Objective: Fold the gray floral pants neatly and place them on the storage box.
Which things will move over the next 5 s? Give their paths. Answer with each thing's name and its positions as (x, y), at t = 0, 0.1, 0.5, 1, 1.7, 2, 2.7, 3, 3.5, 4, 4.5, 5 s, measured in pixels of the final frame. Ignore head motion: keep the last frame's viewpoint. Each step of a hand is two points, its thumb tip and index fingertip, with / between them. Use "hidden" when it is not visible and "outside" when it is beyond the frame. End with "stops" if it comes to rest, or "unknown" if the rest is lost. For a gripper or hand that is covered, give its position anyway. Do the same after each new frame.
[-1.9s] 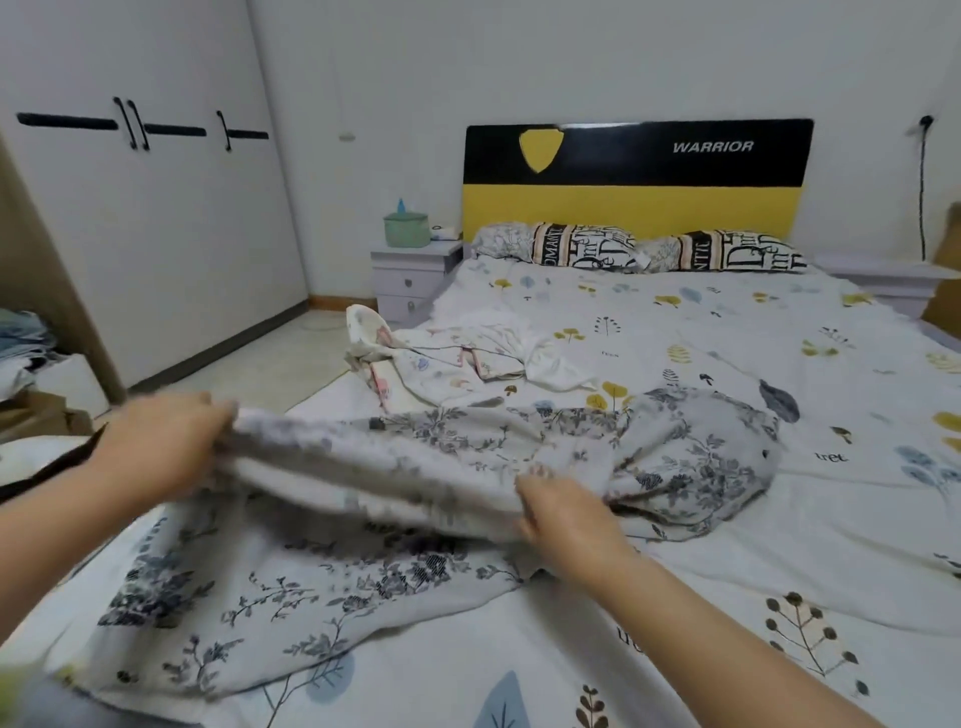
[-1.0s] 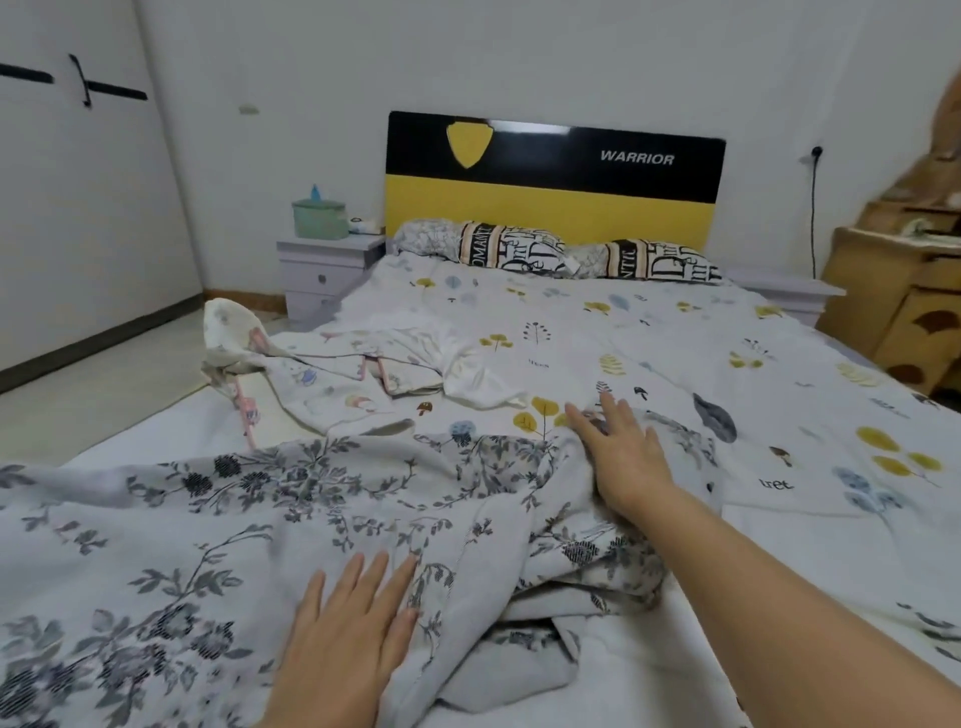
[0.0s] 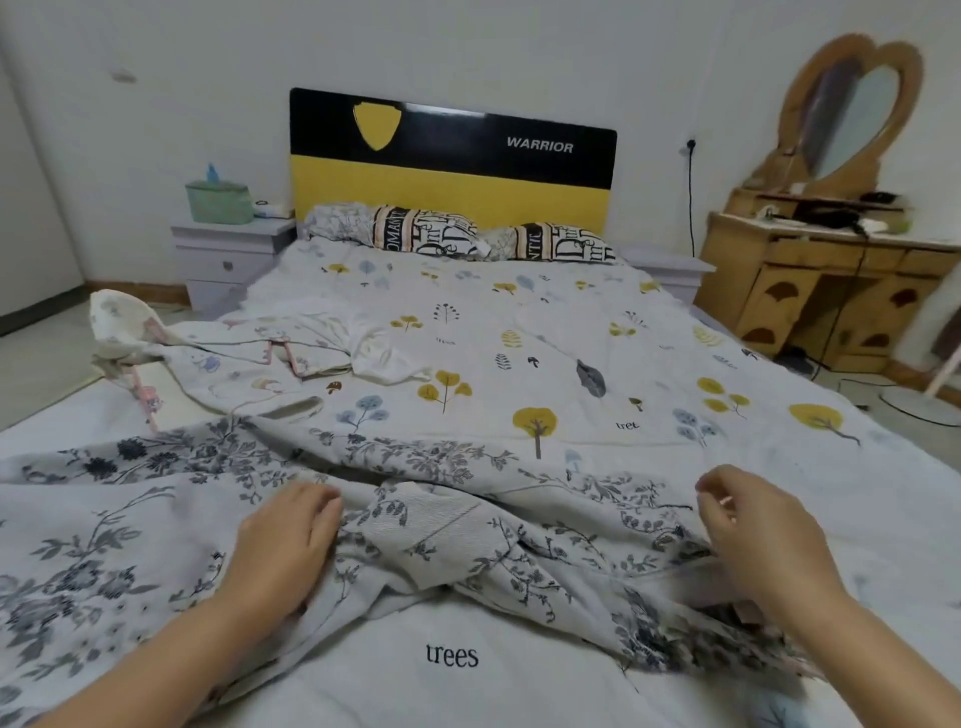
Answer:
gray floral pants: (360, 540) (366, 538) (437, 530) (481, 523) (456, 501) (462, 496) (411, 486) (422, 487) (442, 508) (440, 507) (477, 585) (495, 603)
left hand: (338, 489)/(340, 486) (362, 473)/(366, 463) (378, 420)/(385, 404) (397, 411)/(384, 411) (485, 444)/(475, 414) (465, 443)/(460, 427) (565, 552)/(569, 501) (560, 514)/(557, 526) (576, 507)/(580, 494) (610, 640)/(619, 543) outside/(825, 688) outside/(483, 571)
right hand: (701, 484)/(685, 483) (695, 477)/(707, 461) (657, 450)/(662, 457) (656, 445)/(675, 479) (545, 441)/(560, 413) (560, 439)/(574, 440) (767, 592)/(723, 505) (737, 541)/(731, 550) (766, 509)/(768, 542) (775, 564)/(769, 585) (944, 640)/outside (581, 648)/(539, 556)

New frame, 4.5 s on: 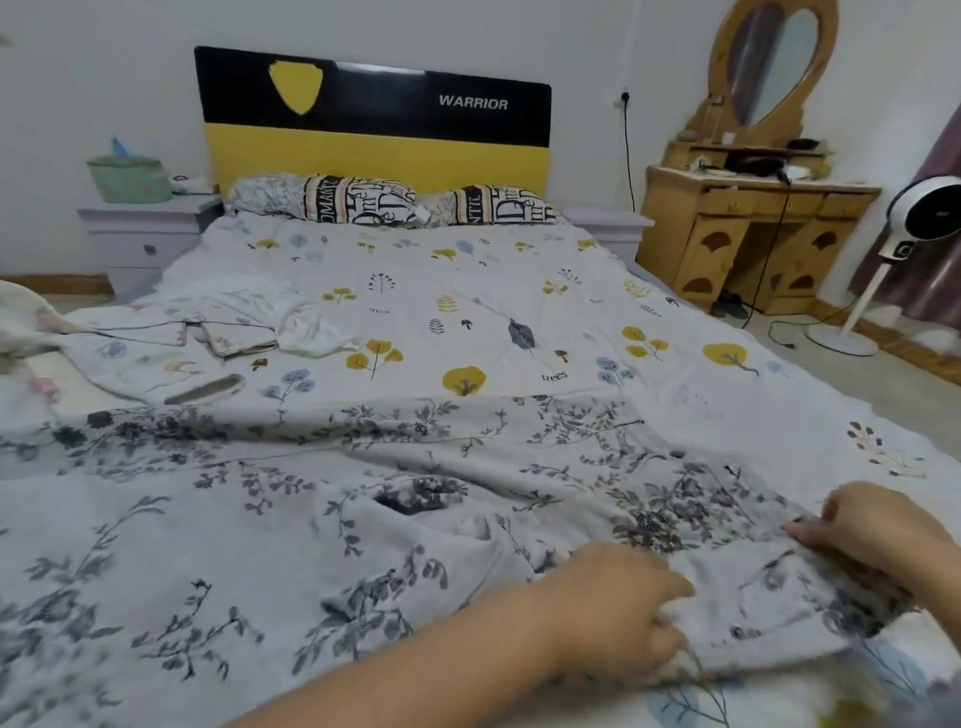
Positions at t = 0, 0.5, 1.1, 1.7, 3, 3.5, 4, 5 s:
gray floral pants: (390, 533) (393, 543) (275, 564) (237, 546) (206, 563) (195, 558) (58, 521) (140, 524)
left hand: (682, 624)/(679, 577) (410, 689)/(384, 517) (296, 524)/(293, 537) (10, 664)/outside outside outside outside outside
right hand: (791, 529)/(838, 540) (476, 573)/(433, 497) (321, 637)/(325, 516) (395, 421)/(388, 451) (277, 544)/(313, 488) (335, 506)/(345, 510) (331, 359)/(353, 373) (6, 624)/(56, 549)

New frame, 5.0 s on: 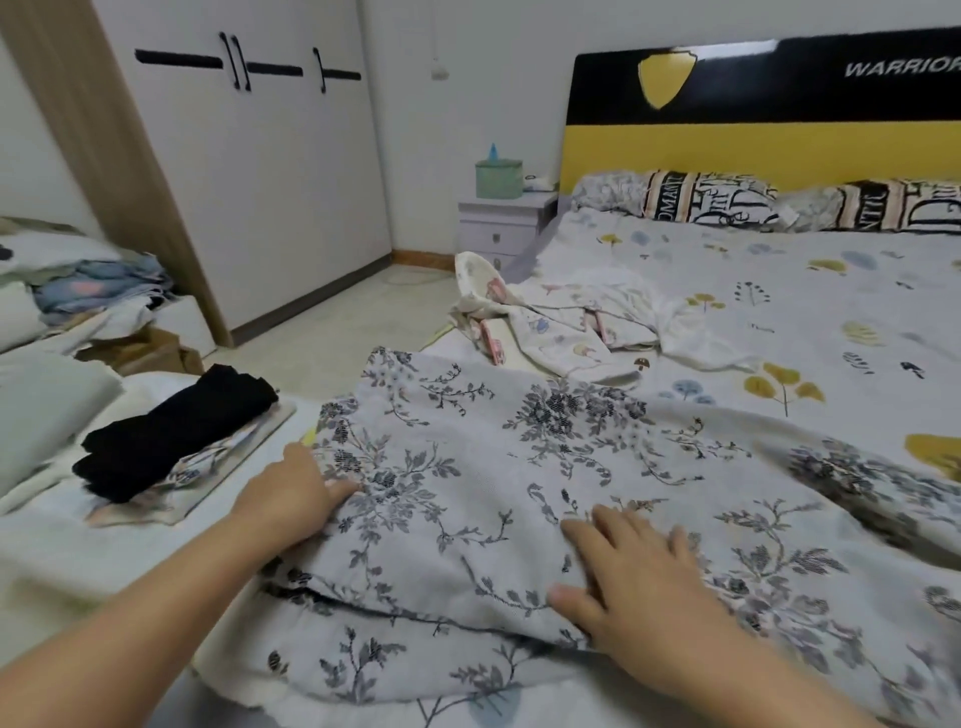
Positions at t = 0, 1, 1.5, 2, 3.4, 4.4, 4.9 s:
gray floral pants: (616, 518) (691, 585) (807, 650) (805, 654) (915, 702) outside (918, 548)
left hand: (357, 474)/(296, 476) (431, 555)/(410, 484) (654, 635)/(602, 523) outside/(713, 642) outside/(824, 590) (821, 464)/(842, 497) (745, 361)/(721, 371)
right hand: (543, 580)/(555, 514) (641, 603)/(684, 545) outside outside outside unknown

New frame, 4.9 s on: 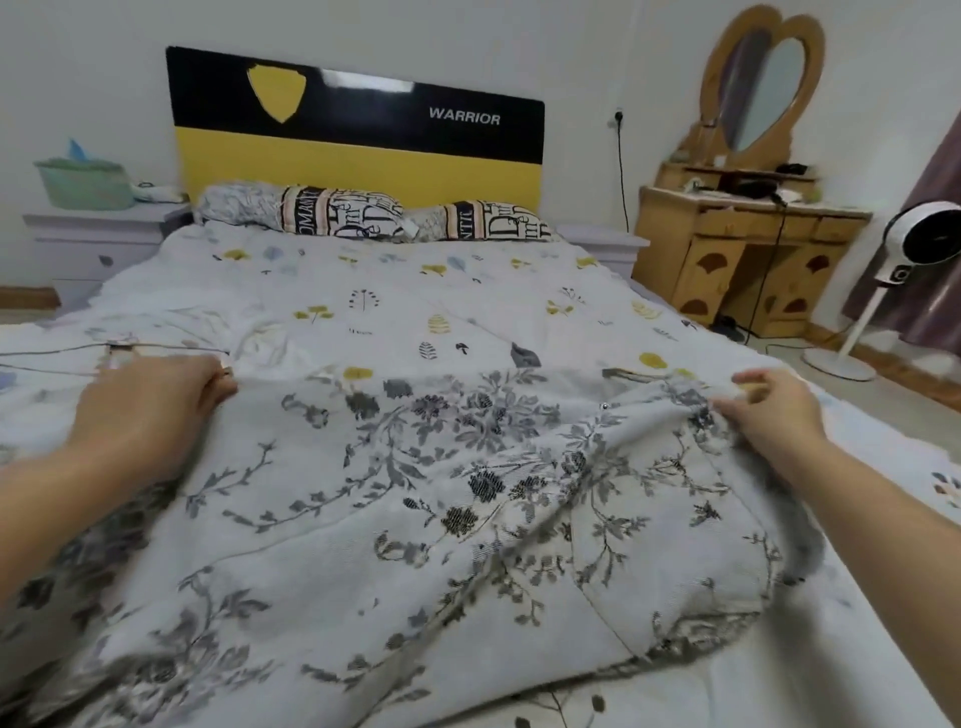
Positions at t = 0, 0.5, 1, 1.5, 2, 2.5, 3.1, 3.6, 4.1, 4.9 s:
gray floral pants: (390, 525) (391, 571) (397, 574) (300, 598) (207, 632) (299, 595) (406, 623) (305, 652) outside outside
left hand: (225, 383)/(199, 400) (317, 512)/(297, 522) (378, 503)/(366, 441) (411, 485)/(396, 429) (498, 647)/(483, 556) (491, 629)/(493, 627) (481, 543)/(422, 478) (412, 567)/(398, 517) outside unknown
right hand: (707, 403)/(729, 385) (687, 441)/(709, 472) (544, 451)/(571, 414) (545, 444)/(571, 393) unknown

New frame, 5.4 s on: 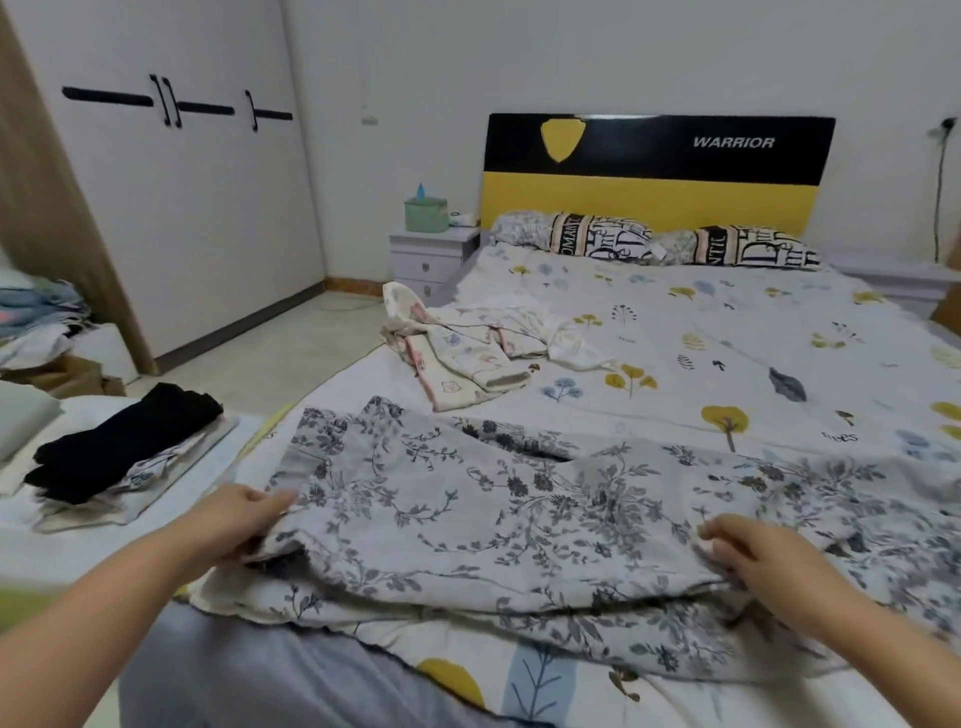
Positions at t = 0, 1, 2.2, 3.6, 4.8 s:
gray floral pants: (616, 533) (584, 533) (597, 547) (638, 522) (594, 524)
left hand: (304, 493)/(277, 526) (338, 453)/(332, 416) unknown
right hand: (708, 544)/(690, 546) (718, 483)/(701, 450) (722, 445)/(731, 458) (718, 499)/(746, 469) (358, 584)/(376, 524)

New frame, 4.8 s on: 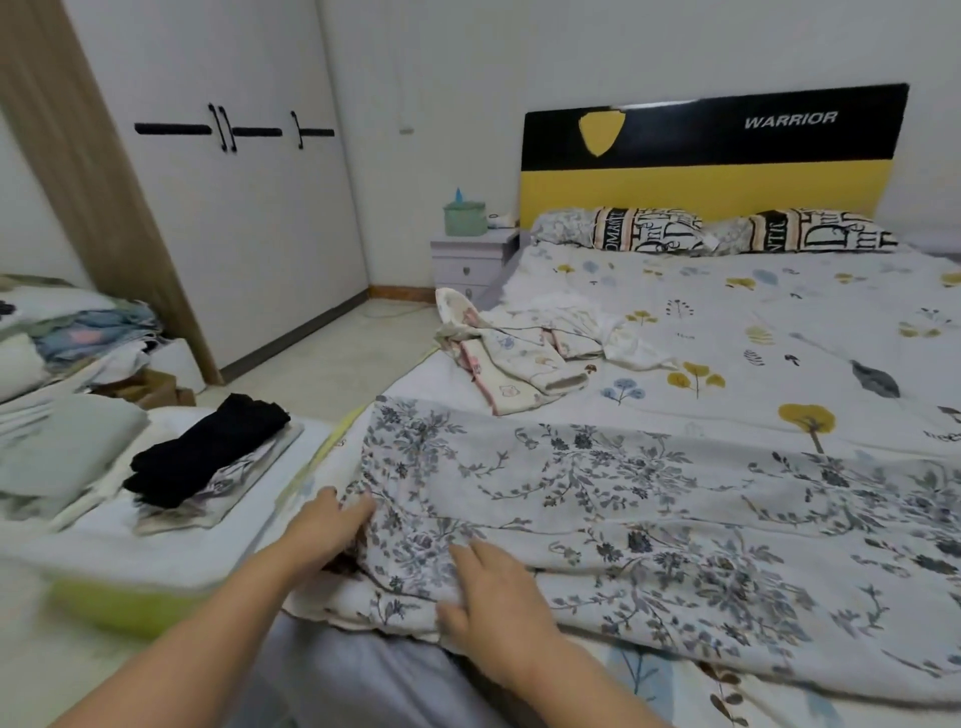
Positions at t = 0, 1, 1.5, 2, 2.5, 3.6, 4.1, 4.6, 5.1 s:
gray floral pants: (676, 533) (812, 535) (942, 563) (916, 559) (896, 564) (869, 549) (864, 552) (886, 562) (847, 537)
left hand: (377, 492)/(335, 495) (671, 380)/(648, 387) (690, 474)/(658, 434) (689, 475)/(667, 435) (673, 473)/(651, 437) (611, 428)/(598, 417) (669, 460)/(650, 423) (747, 490)/(716, 451) (764, 485)/(743, 444)
right hand: (439, 591)/(450, 531) (667, 495)/(658, 436) (836, 535)/(878, 556) outside (792, 512)/(822, 478) (652, 577)/(654, 636) (676, 529)/(685, 488) (790, 516)/(820, 480) (907, 512)/(883, 492)

